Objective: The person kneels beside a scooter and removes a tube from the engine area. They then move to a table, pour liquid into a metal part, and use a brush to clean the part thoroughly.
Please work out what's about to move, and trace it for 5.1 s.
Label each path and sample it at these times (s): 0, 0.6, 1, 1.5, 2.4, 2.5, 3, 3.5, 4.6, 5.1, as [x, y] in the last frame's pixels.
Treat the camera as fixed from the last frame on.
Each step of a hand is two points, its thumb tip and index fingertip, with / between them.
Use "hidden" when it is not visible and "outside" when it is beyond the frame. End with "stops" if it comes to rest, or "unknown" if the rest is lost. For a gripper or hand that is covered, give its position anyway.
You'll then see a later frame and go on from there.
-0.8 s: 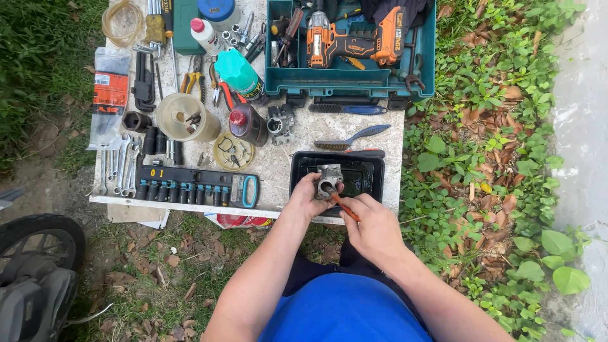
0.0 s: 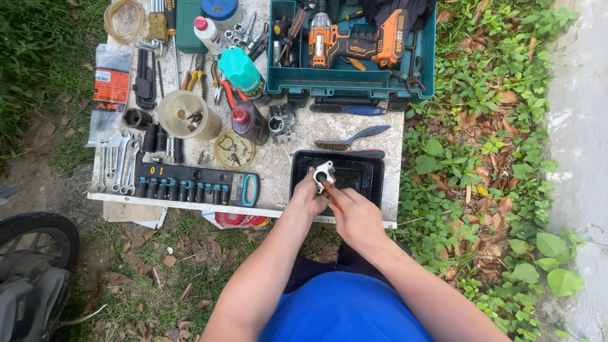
orange-handled brush: [333, 199] [339, 191] [349, 198] [348, 198] [350, 202] [354, 200] [352, 204] [358, 201] [372, 200] [369, 197]
left hand: [313, 169]/[322, 175] [322, 165]/[324, 174] [328, 170]/[323, 175] [330, 164]/[329, 173] [329, 166]/[329, 171] [328, 165]/[328, 171] [327, 168]/[325, 171] [326, 168]/[322, 171] [312, 162]/[313, 176] [322, 168]/[319, 181]
right hand: [330, 204]/[328, 194] [347, 201]/[343, 194] [355, 204]/[354, 197] [352, 211]/[347, 201] [354, 212]/[350, 201] [359, 211]/[354, 200] [362, 213]/[356, 204] [370, 218]/[367, 206] [382, 209]/[376, 202] [381, 206]/[373, 199]

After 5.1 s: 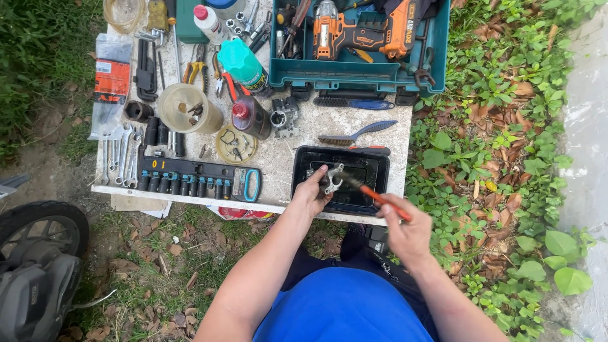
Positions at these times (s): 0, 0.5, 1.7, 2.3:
orange-handled brush: [375, 197] [379, 194] [363, 202] [380, 180]
left hand: [327, 164]/[324, 176] [334, 172]/[315, 174] [328, 180]/[322, 152] [330, 183]/[334, 158]
right hand: [387, 205]/[379, 198] [389, 201]/[382, 195] [374, 207]/[366, 202] [389, 191]/[382, 183]

